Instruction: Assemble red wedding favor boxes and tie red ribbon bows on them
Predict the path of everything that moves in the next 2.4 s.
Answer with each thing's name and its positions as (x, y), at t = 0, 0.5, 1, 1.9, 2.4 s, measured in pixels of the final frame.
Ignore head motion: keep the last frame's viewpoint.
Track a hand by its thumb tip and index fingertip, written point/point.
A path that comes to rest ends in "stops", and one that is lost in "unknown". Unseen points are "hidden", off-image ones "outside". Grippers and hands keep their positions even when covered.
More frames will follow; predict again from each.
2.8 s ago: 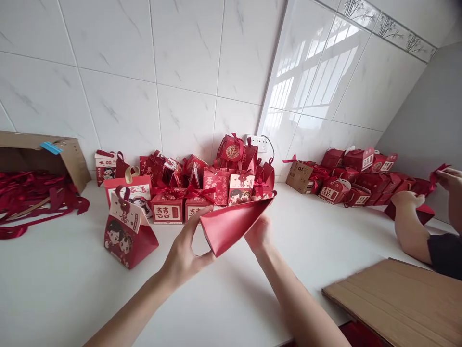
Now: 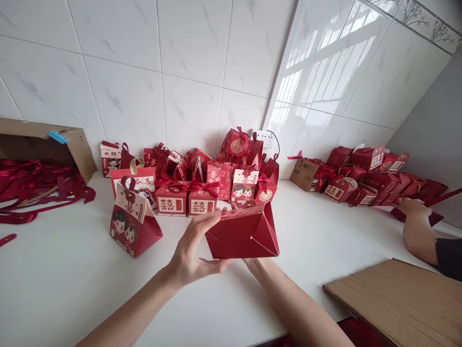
red floral favor box with gold characters: (242, 229) (225, 199) (218, 210) (226, 209) (233, 213)
left hand: (228, 251)/(221, 216) (201, 205)/(207, 202) (214, 210)/(213, 205) (218, 237)/(217, 216) (230, 248)/(234, 234)
right hand: (252, 213)/(241, 208) (255, 198)/(241, 197) (244, 202)/(242, 209) (259, 197)/(252, 196) (257, 198)/(252, 203)

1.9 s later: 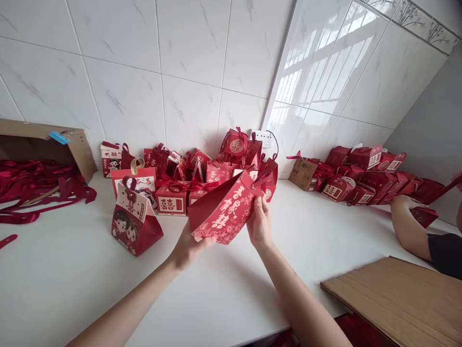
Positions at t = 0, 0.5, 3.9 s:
left hand: (217, 237)/(216, 217) (229, 248)/(233, 234) unknown

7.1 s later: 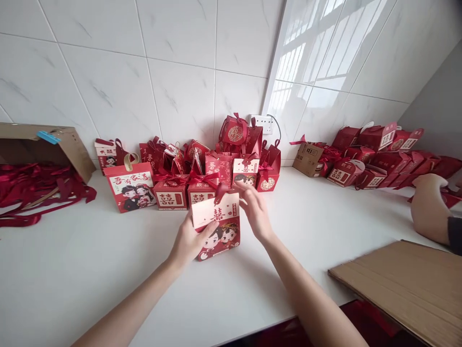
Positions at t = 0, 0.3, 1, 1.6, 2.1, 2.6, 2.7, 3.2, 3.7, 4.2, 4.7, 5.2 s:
red favor box with cartoon couple faces and cream flap: (217, 227) (217, 232) (207, 245) (211, 245) (213, 247) (214, 247) (215, 248) (215, 246) (215, 247) (219, 234) (236, 213) (214, 194)
left hand: (216, 220)/(206, 211) (209, 216)/(204, 204) (203, 215)/(209, 216) (208, 223)/(219, 206) (209, 222)/(210, 201) (211, 219)/(209, 222) (211, 220)/(209, 223) (212, 219)/(211, 220) (211, 220)/(213, 216) (210, 222)/(209, 202) (214, 230)/(200, 196) (188, 204)/(194, 194)
right hand: (246, 188)/(234, 188) (231, 201)/(230, 207) (220, 226)/(207, 223) (222, 223)/(218, 226) (221, 221)/(219, 214) (223, 223)/(223, 224) (223, 221)/(224, 224) (222, 219)/(224, 225) (224, 219)/(224, 226) (236, 202)/(235, 209) (259, 188)/(262, 185) (233, 199)/(226, 190)

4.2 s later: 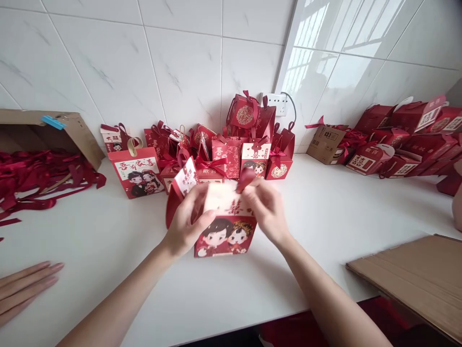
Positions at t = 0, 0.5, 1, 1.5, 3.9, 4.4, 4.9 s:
red favor box with cartoon couple faces and cream flap: (227, 222) (245, 200) (221, 179) (232, 186) hidden hidden hidden
left hand: (216, 209)/(215, 187) (221, 217)/(205, 181) (193, 188)/(199, 179) (194, 198)/(202, 188) unknown
right hand: (246, 187)/(245, 195) (272, 172)/(275, 169) (242, 184)/(234, 175) (257, 170)/(245, 176) unknown

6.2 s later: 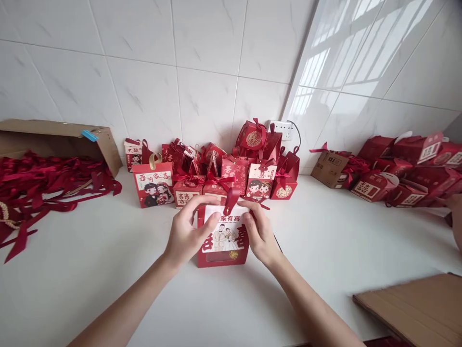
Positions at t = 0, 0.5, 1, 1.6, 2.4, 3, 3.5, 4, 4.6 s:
red favor box with window and white wedding flap: (224, 236) (220, 248) (221, 248) (218, 251) (222, 254) (223, 256) (225, 257) stops
left hand: (219, 212)/(218, 203) (222, 220)/(228, 215) (223, 222)/(225, 211) (217, 217)/(235, 214) (221, 222)/(234, 213) (224, 222)/(234, 218) (229, 223)/(217, 191) (229, 227)/(221, 214) (230, 227)/(225, 213)
right hand: (245, 213)/(237, 207) (231, 224)/(240, 221) (236, 227)/(231, 219) (236, 228)/(225, 223) (238, 226)/(237, 220) (237, 225)/(235, 222) (239, 224)/(238, 230) (245, 214)/(249, 235) (248, 216)/(248, 235)

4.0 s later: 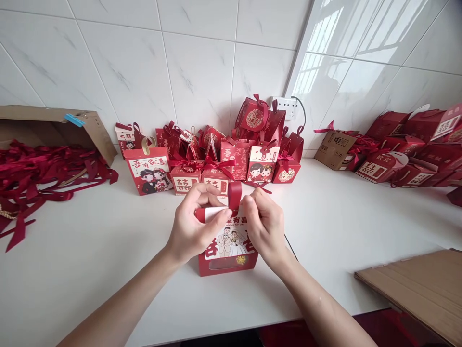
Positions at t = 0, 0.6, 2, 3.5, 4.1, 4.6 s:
red favor box with window and white wedding flap: (227, 242) (228, 242) (246, 195) (237, 193) (244, 193) (240, 206)
left hand: (228, 211)/(219, 199) (229, 211)/(223, 197) (235, 214)/(212, 174) (199, 185)/(213, 181) (207, 202)/(219, 190) (240, 240)/(219, 184)
right hand: (245, 198)/(249, 219) (249, 200)/(249, 219) (293, 176)/(291, 185) (275, 190)/(263, 170) (282, 187)/(268, 177) (247, 187)/(241, 197)

